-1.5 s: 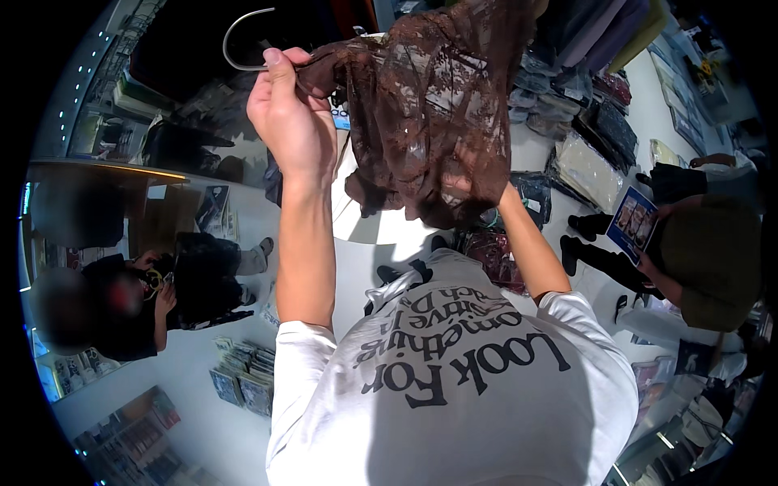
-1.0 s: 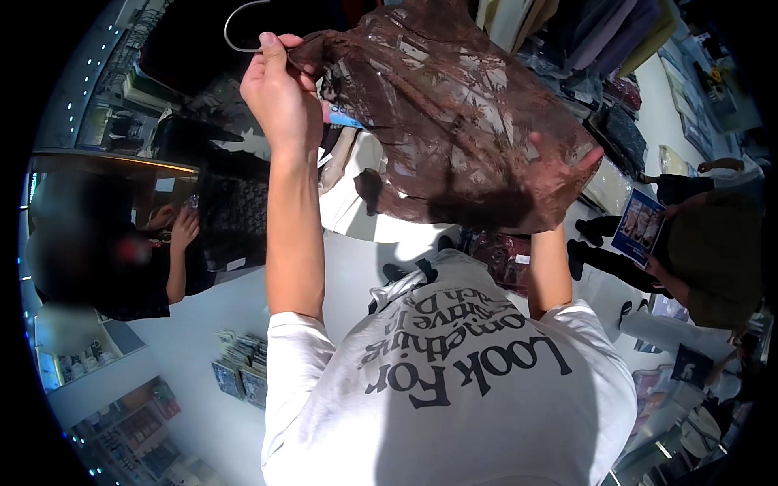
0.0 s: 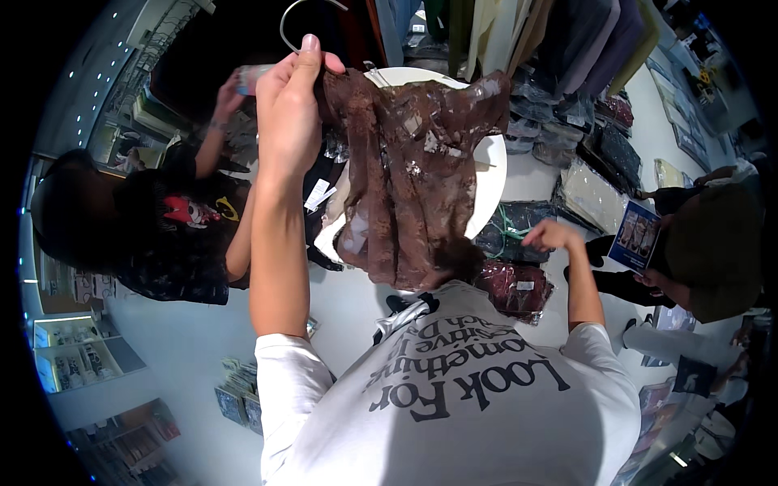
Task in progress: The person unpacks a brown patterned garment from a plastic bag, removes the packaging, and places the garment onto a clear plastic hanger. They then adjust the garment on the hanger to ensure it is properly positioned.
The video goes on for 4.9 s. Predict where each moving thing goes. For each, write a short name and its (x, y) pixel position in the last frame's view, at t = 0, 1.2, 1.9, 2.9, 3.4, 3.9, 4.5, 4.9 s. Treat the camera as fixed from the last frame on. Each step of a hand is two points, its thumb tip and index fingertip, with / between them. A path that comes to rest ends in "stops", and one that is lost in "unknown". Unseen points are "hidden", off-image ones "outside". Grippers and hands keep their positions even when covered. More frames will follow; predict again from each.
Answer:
brown patterned sheer top: (411, 173) (381, 166) (385, 173) (422, 139) (457, 117) (437, 150) (469, 145) (478, 153)
clear plastic hanger with metal hook: (346, 95) (324, 125) (366, 113) (494, 64) (505, 51) (522, 69) (530, 63) (498, 77)
left hand: (313, 36)/(346, 64) (239, 44)/(274, 66) (317, 8)/(341, 42) (288, 156)/(281, 143) (369, 131)/(354, 117) (284, 92)/(296, 102) (315, 130)/(324, 133) (404, 134)/(396, 112)
right hand: (540, 240)/(527, 236) (492, 157)/(485, 148) (448, 141)/(449, 106) (535, 98)/(529, 78) (548, 85)/(539, 67) (565, 102)/(554, 89) (573, 100)/(564, 81) (544, 112)/(553, 99)

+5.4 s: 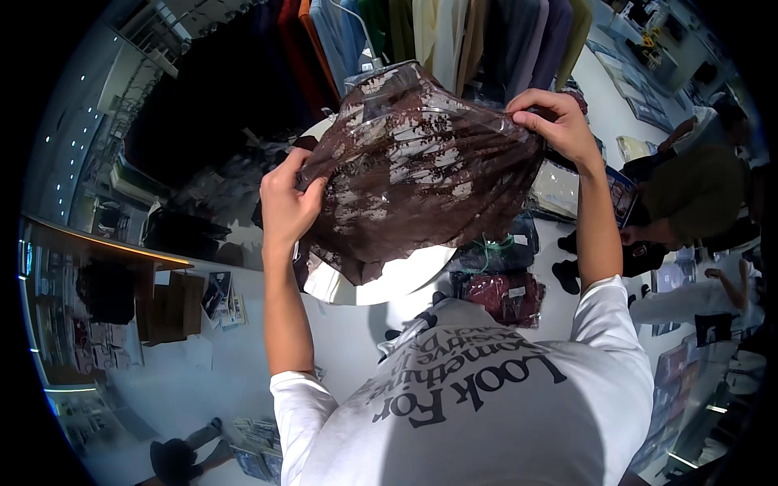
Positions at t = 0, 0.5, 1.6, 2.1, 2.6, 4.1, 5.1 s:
brown patterned sheer top: (416, 176) (402, 169) (369, 171) (379, 163) (386, 172) (429, 186) (430, 179)
clear plastic hanger with metal hook: (389, 91) (337, 82) (367, 48) (392, 44) (426, 56) (472, 89) (451, 96)
left hand: (319, 173)/(316, 161) (285, 167)/(278, 162) (249, 175)/(260, 161) (257, 163)/(256, 157) (248, 167)/(243, 167) (321, 244)/(318, 225) (359, 223)/(335, 178)
right hand: (515, 115)/(512, 113) (515, 133)/(507, 117) (477, 83)/(470, 69) (491, 85)/(492, 74) (504, 95)/(508, 85) (539, 121)/(539, 107) (534, 120)/(533, 103)

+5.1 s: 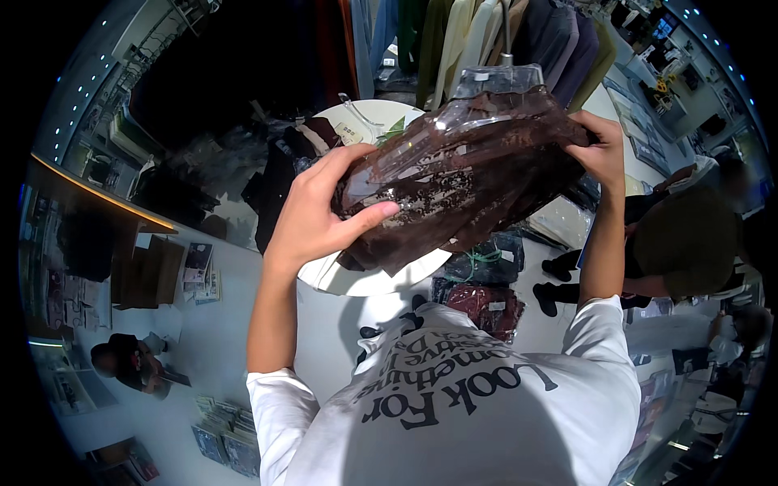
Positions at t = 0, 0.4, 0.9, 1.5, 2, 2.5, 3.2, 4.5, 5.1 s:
brown patterned sheer top: (462, 176) (447, 168) (434, 175) (421, 181) (415, 182) (429, 194) (442, 179) (449, 186) (453, 170)
clear plastic hanger with metal hook: (498, 103) (435, 81) (366, 92) (363, 96) (459, 85) (500, 111) (514, 94) (529, 100) (494, 76)
left hand: (389, 205)/(372, 156) (344, 156)/(331, 143) (296, 156)/(285, 147) (292, 158)/(280, 148) (305, 174)/(299, 141) (297, 187)/(294, 179) (312, 177)/(301, 146) (311, 180)/(309, 176) (349, 155)/(341, 127)
right hand: (562, 142)/(565, 126) (553, 161)/(552, 137) (552, 186)/(557, 169) (567, 186)/(565, 159) (529, 148)/(532, 134) (557, 154)/(557, 137) (560, 143)/(565, 128) (576, 146)/(578, 134) (559, 135)/(564, 122)

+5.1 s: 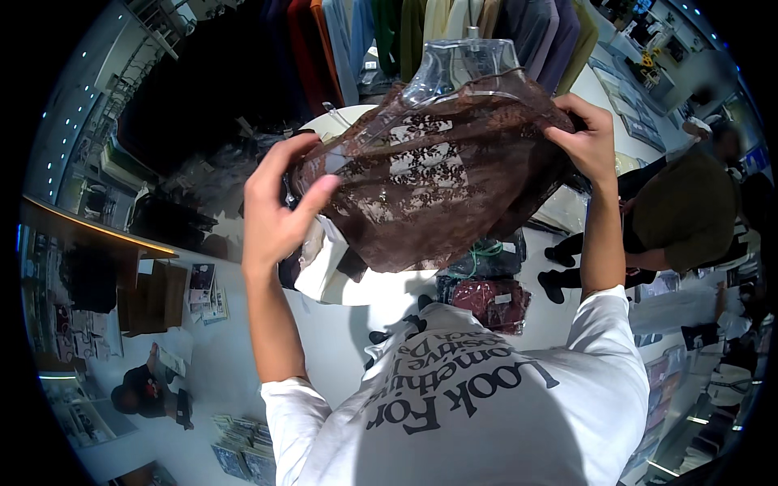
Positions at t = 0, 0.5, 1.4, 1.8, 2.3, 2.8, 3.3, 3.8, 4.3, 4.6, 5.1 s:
brown patterned sheer top: (435, 176) (426, 177) (402, 171) (400, 196) (411, 105) (318, 193) (351, 185) (381, 182) (385, 179) (398, 181) (396, 171)
clear plastic hanger with metal hook: (468, 73) (405, 82) (314, 73) (344, 93) (375, 14) (310, 33) (349, 33) (398, 57) (411, 49) (404, 56) (348, 64)
left hand: (328, 174)/(317, 146) (321, 160)/(309, 152) (252, 160)/(242, 153) (255, 154)/(245, 137) (427, 138)/(390, 93) (230, 177)/(269, 104) (191, 159)/(213, 143) (246, 154)/(251, 152) (252, 149)/(247, 148) (294, 144)/(270, 120) (265, 151)/(255, 148)
right hand: (543, 126)/(547, 112) (548, 114)/(545, 113) (576, 155)/(570, 152) (517, 211)/(515, 174) (419, 205)/(452, 165) (428, 99)/(453, 11) (455, 79)/(447, 73) (486, 93)/(480, 84) (492, 98)/(479, 89) (484, 103)/(477, 102) (537, 131)/(524, 123)

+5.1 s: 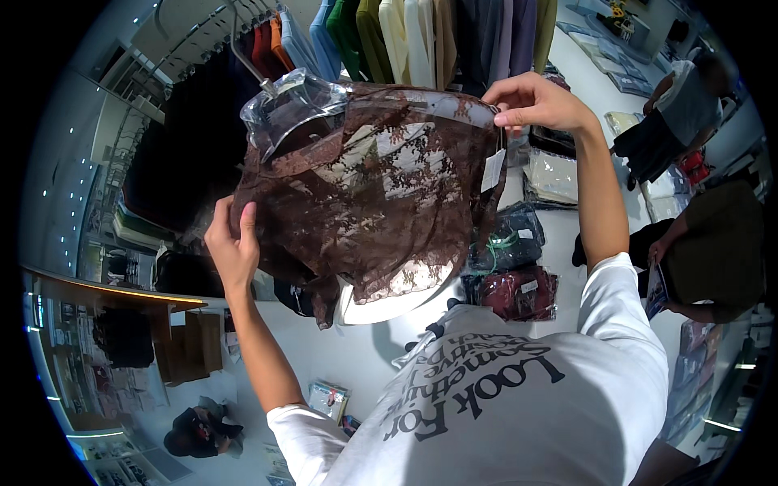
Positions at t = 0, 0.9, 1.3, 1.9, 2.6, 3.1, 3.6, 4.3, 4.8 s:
brown patterned sheer top: (367, 194) (374, 193) (332, 337) (266, 465) (290, 336) (289, 263) (311, 233) (335, 237) (328, 238)
clear plastic hanger with metal hook: (298, 109) (279, 109) (273, 361) (227, 452) (273, 310) (295, 232) (312, 206) (355, 211) (349, 209)
left hand: (251, 202)/(243, 200) (227, 224)/(221, 222) (251, 399)/(236, 395) (206, 469)/(200, 472) (188, 324)/(192, 325) (170, 236)/(171, 233) (112, 299)/(87, 292) (88, 317)/(76, 300) (92, 320)/(92, 308)
right hand: (496, 119)/(484, 114) (524, 132)/(517, 121) (368, 319)/(361, 292) (277, 423)/(273, 405) (279, 344)/(286, 334) (272, 286)/(274, 277) (276, 247)/(280, 243) (321, 252)/(337, 253) (314, 251)/(331, 249)

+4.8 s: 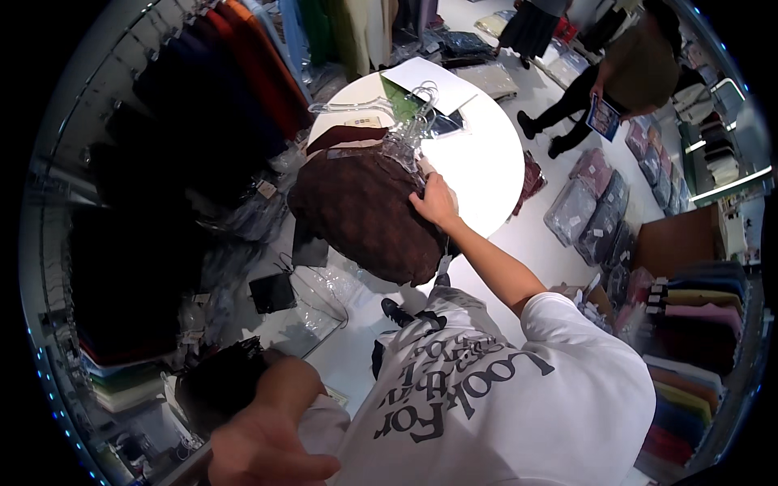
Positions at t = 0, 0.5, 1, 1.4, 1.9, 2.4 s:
brown patterned sheer top: (365, 213) (363, 214) (371, 213) (378, 205) (381, 203) (355, 217)
clear plastic hanger with metal hook: (399, 152) (400, 153) (403, 151) (404, 142) (407, 142) (379, 158)
left hand: outside (353, 283)/(340, 275) (363, 259)/(364, 257) (366, 308)/(368, 310) (368, 337)/(372, 340) (399, 303)/(401, 305)
right hand: (414, 194)/(431, 180) (422, 204)/(436, 191) (416, 190)/(430, 185) (410, 178)/(425, 170) (420, 181)/(434, 176) (496, 164)/(499, 169)

